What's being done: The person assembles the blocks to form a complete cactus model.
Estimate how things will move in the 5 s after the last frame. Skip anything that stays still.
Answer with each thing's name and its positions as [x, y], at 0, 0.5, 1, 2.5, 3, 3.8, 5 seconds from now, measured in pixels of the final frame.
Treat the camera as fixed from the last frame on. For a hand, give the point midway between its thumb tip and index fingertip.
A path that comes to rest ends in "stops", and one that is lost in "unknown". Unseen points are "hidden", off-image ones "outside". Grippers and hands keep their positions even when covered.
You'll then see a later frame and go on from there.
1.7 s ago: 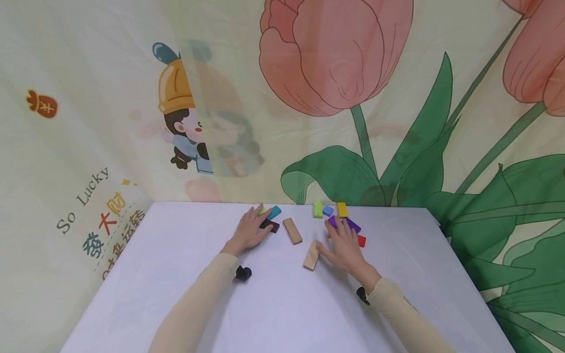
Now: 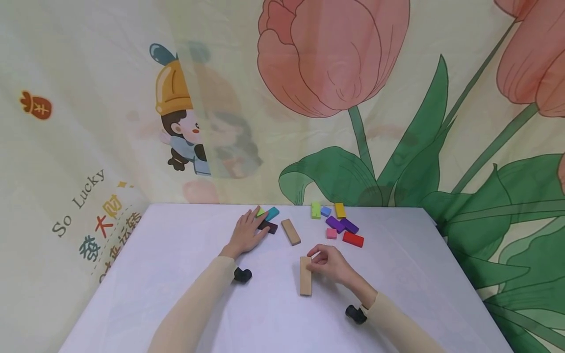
long wooden block: [305, 277] [309, 305] [313, 321] [311, 329] stops
long wooden block: [290, 231] [290, 231] [290, 231] [290, 231] [289, 232] [287, 231] [313, 271]
right hand: [305, 263] [308, 290] [311, 306] [304, 245] [294, 227] [286, 229] [312, 258]

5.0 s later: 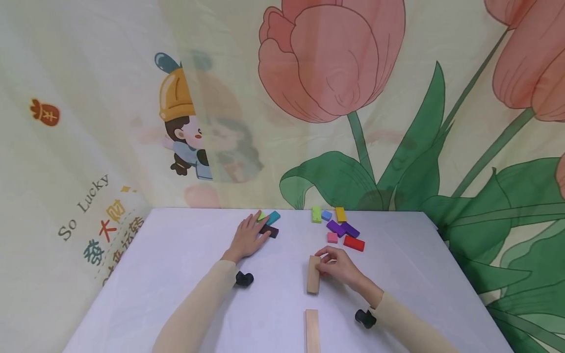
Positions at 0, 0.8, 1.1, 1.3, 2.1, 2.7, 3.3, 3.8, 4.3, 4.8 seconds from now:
long wooden block: [313, 275] [312, 288] [312, 290] stops
right hand: [313, 262] [311, 277] [310, 278] [310, 279] [306, 297] [304, 298] stops

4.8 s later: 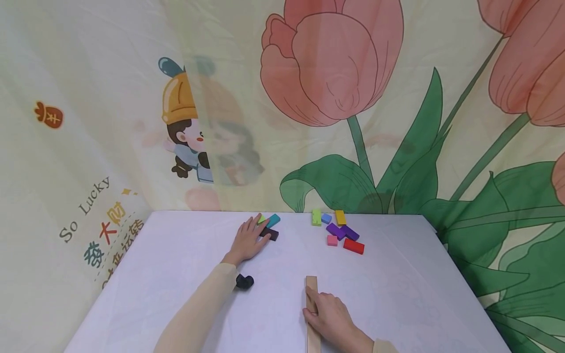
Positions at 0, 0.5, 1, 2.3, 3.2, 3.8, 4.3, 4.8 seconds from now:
small pink cube: [332, 240] [332, 240] [332, 240] [332, 240] [315, 258] [311, 266] [311, 268] [309, 271]
right hand: [302, 303] [302, 305] [302, 306] [328, 240] [312, 260] [306, 270] stops

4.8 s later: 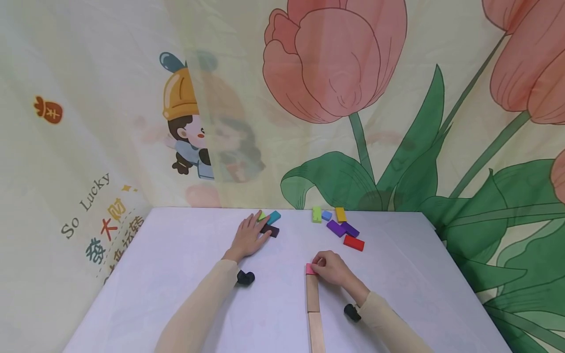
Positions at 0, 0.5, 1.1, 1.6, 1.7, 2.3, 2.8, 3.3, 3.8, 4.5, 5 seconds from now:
right hand: [309, 267] [310, 267] [313, 285] [309, 313] [308, 315] [307, 308] [306, 305] [305, 307] stops

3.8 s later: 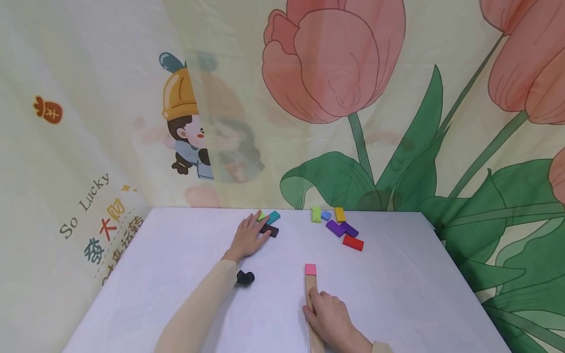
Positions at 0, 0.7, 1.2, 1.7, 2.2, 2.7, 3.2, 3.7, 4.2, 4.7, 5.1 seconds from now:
red rectangular block: [353, 243] [353, 243] [353, 243] [353, 243] [353, 243] [353, 243] [352, 242] [352, 241] [350, 244] [334, 243] [315, 247]
right hand: [304, 308] [305, 310] [305, 309] [305, 308] [310, 267] [307, 270] [334, 247] [353, 243] [349, 248] [334, 238] [315, 243]

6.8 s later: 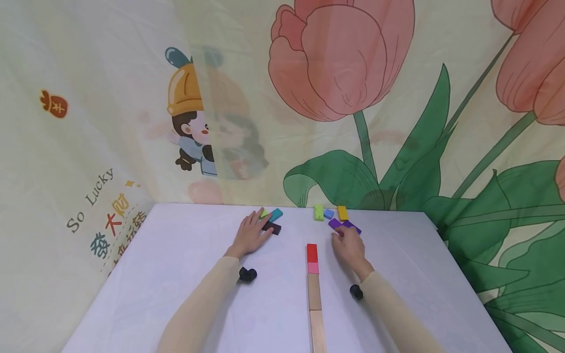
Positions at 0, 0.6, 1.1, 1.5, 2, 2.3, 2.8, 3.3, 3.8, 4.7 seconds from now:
dark purple rectangular block: [352, 227] [352, 228] [353, 226] [325, 228] [313, 232] stops
right hand: [333, 234] [355, 230] [356, 226] [328, 226] [315, 230] [313, 232] [312, 234] [313, 233] [332, 213] [325, 213]

